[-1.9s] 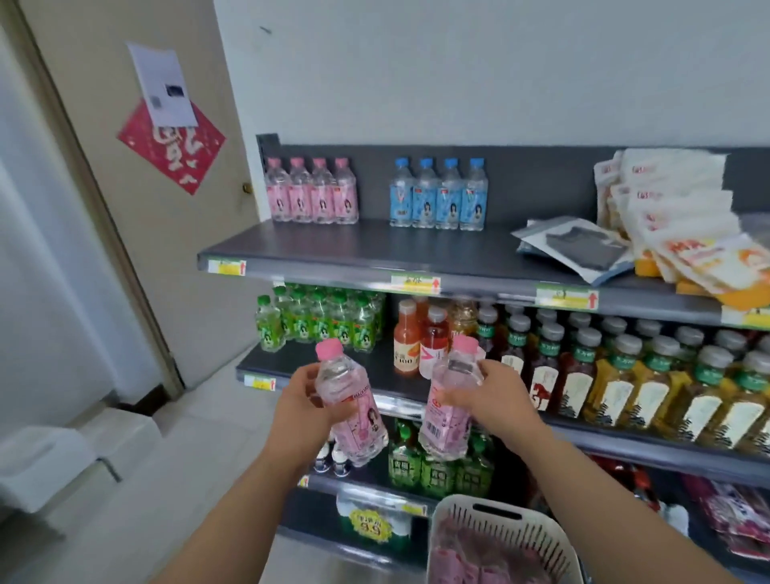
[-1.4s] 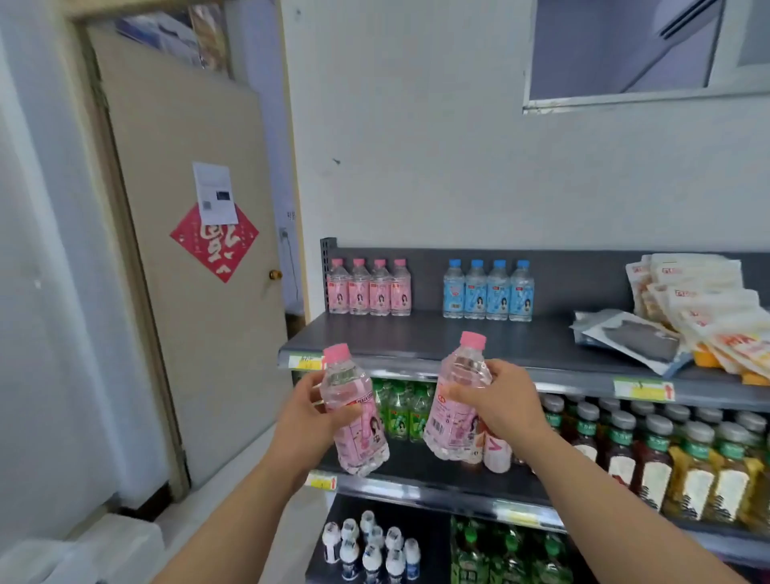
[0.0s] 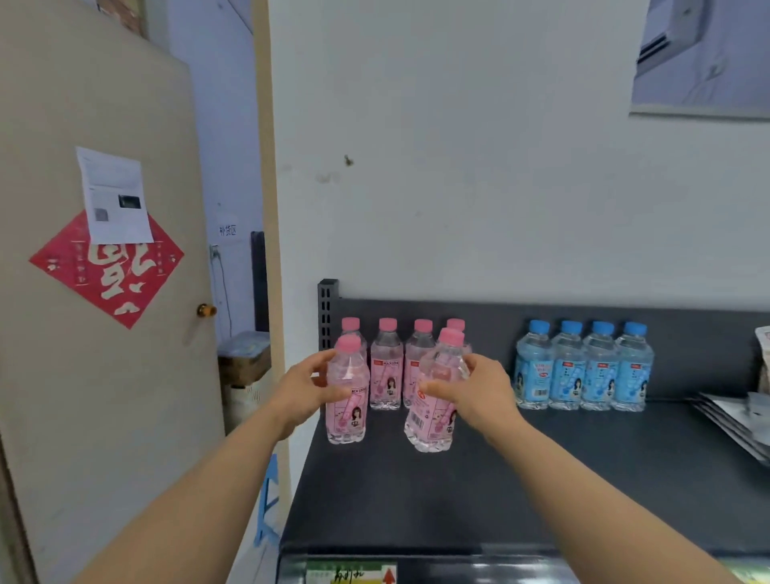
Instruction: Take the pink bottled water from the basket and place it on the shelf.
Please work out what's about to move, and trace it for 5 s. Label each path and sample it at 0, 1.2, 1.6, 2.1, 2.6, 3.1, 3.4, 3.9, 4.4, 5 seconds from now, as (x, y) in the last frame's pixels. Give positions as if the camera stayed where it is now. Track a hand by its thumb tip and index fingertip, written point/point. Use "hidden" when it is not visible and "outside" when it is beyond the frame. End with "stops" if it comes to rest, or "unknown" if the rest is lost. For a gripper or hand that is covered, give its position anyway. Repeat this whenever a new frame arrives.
pink water bottle: (346, 391) (344, 375) stops
pink water bottle: (437, 391) (385, 380) (391, 388) stops
left hand: (351, 393)/(340, 351) (328, 388)/(320, 370) (328, 388)/(320, 372) (444, 434)/(426, 407) outside outside outside outside outside outside
right hand: (422, 388)/(440, 372) (384, 393)/(396, 378) (389, 398)/(408, 381) (530, 471)/(530, 418) outside outside outside outside outside outside

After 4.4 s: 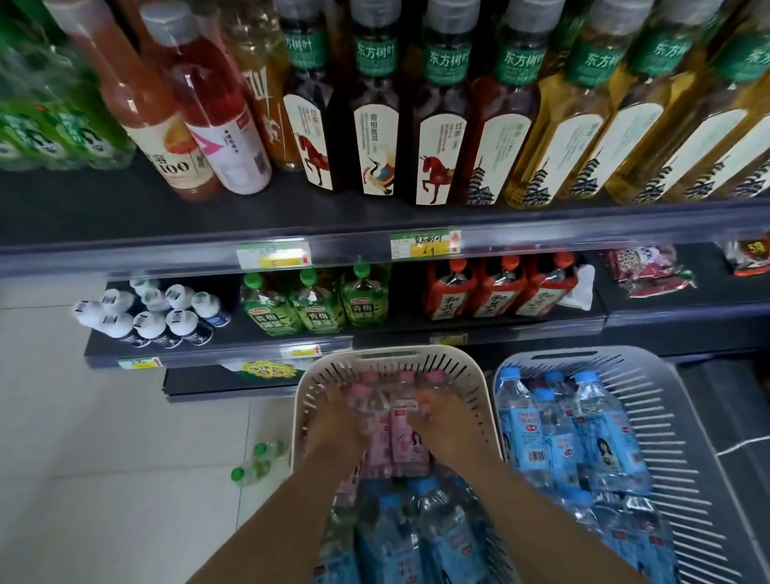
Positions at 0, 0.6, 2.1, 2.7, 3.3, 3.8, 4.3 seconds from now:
pink water bottle: (366, 427) (327, 397) outside hidden hidden outside outside
pink water bottle: (436, 403) (405, 428) outside hidden hidden outside outside
left hand: (363, 437)/(344, 387) (346, 399)/(320, 352) unknown

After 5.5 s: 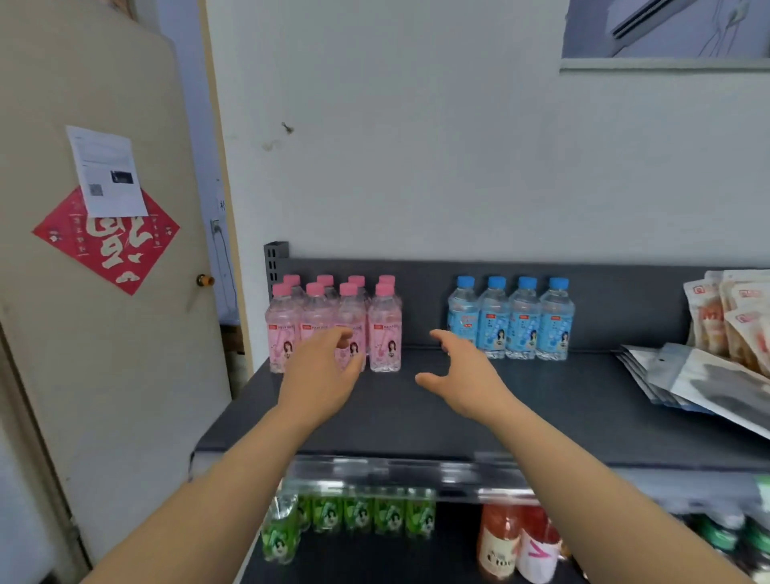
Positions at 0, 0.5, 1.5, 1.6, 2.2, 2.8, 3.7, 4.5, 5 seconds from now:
pink water bottle: hidden hidden outside outside outside outside outside outside (241, 544)
pink water bottle: hidden hidden outside outside outside outside outside outside (455, 486)
left hand: (360, 350)/(352, 331) (456, 502)/(443, 463) outside outside outside outside outside outside (299, 536)/(255, 430)
right hand: (415, 372)/(431, 326) (543, 524)/(543, 453) outside outside outside outside outside outside (440, 496)/(447, 377)

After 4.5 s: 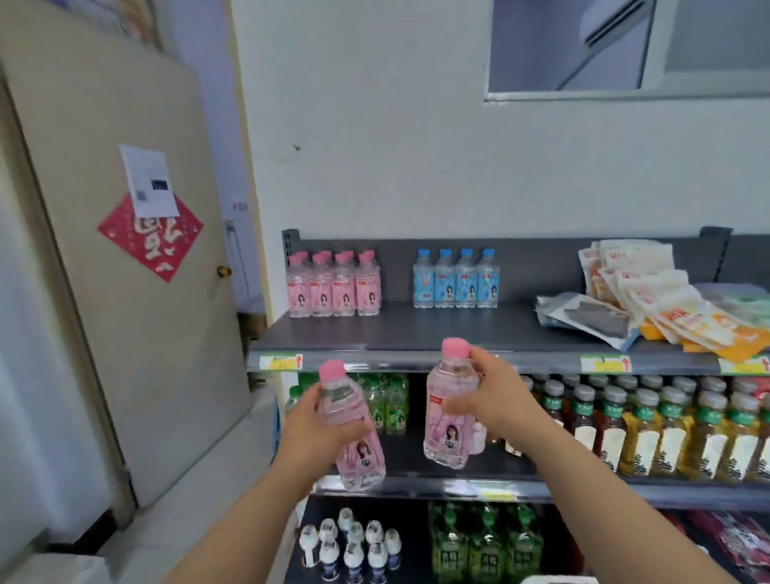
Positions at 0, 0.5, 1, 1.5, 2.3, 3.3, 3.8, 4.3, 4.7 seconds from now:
pink water bottle: (350, 426) (292, 330) (276, 299) (289, 292) stops
pink water bottle: (451, 403) (380, 313) (359, 292) (344, 278) (318, 290) stops
left hand: (371, 430)/(350, 394) (314, 326)/(294, 296) (291, 299)/(278, 280) (302, 294)/(286, 272) (280, 280)/(272, 274) (294, 289)/(289, 278) (343, 351)/(334, 337) (414, 445)/(407, 425) (485, 552)/(476, 528)
right hand: (444, 412)/(447, 358) (374, 321)/(378, 272) (355, 298)/(359, 263) (339, 282)/(349, 252) (314, 293)/(317, 264) (334, 295)/(336, 274) (387, 353)/(385, 329) (471, 445)/(469, 416) (577, 574)/(573, 536)

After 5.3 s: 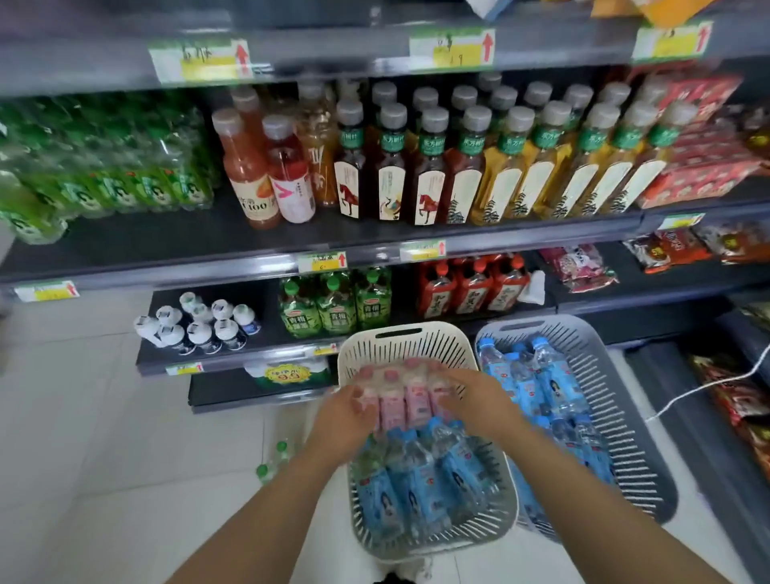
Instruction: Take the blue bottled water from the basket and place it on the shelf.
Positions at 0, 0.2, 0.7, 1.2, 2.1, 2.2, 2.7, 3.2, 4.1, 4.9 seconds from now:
blue water bottle: (377, 491) (377, 491) (390, 486) (378, 463) (341, 377) (335, 343) (219, 89) outside outside outside
blue water bottle: (422, 484) (422, 484) (422, 484) (422, 483) (415, 382) (415, 344) (397, 68) outside outside outside
left hand: (372, 403)/(367, 392) (390, 426)/(379, 427) (392, 473)/(381, 462) (387, 455)/(369, 433) (351, 365)/(319, 340) (346, 329)/(305, 302) (241, 64)/outside outside outside outside
right hand: (444, 394)/(430, 375) (442, 418)/(432, 405) (438, 443)/(429, 423) (417, 469)/(420, 446) (401, 390)/(409, 337) (401, 353)/(410, 298) (372, 68)/outside outside outside outside

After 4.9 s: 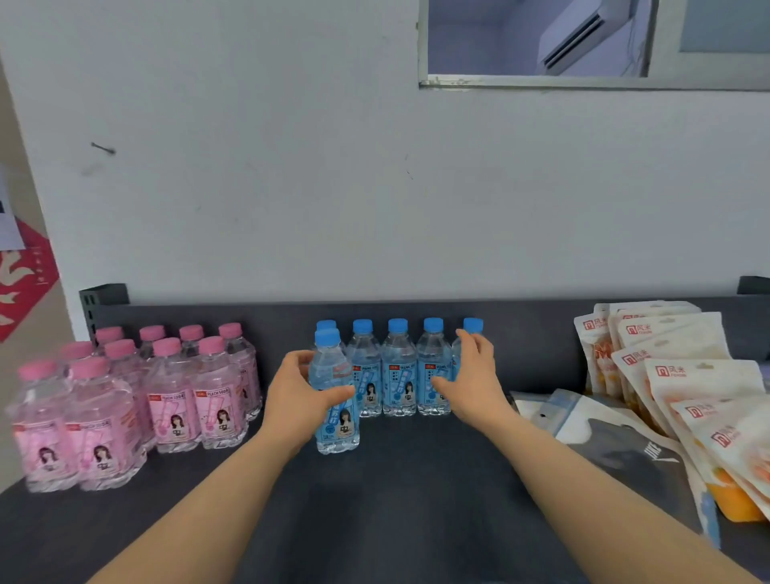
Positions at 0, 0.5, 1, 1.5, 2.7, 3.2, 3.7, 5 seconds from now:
left hand: (353, 389)/(319, 355) (342, 392)/(315, 360) (359, 421)/(325, 375) outside outside outside outside outside
right hand: (434, 377)/(460, 328) (407, 394)/(428, 350) (421, 442)/(428, 378) outside unknown

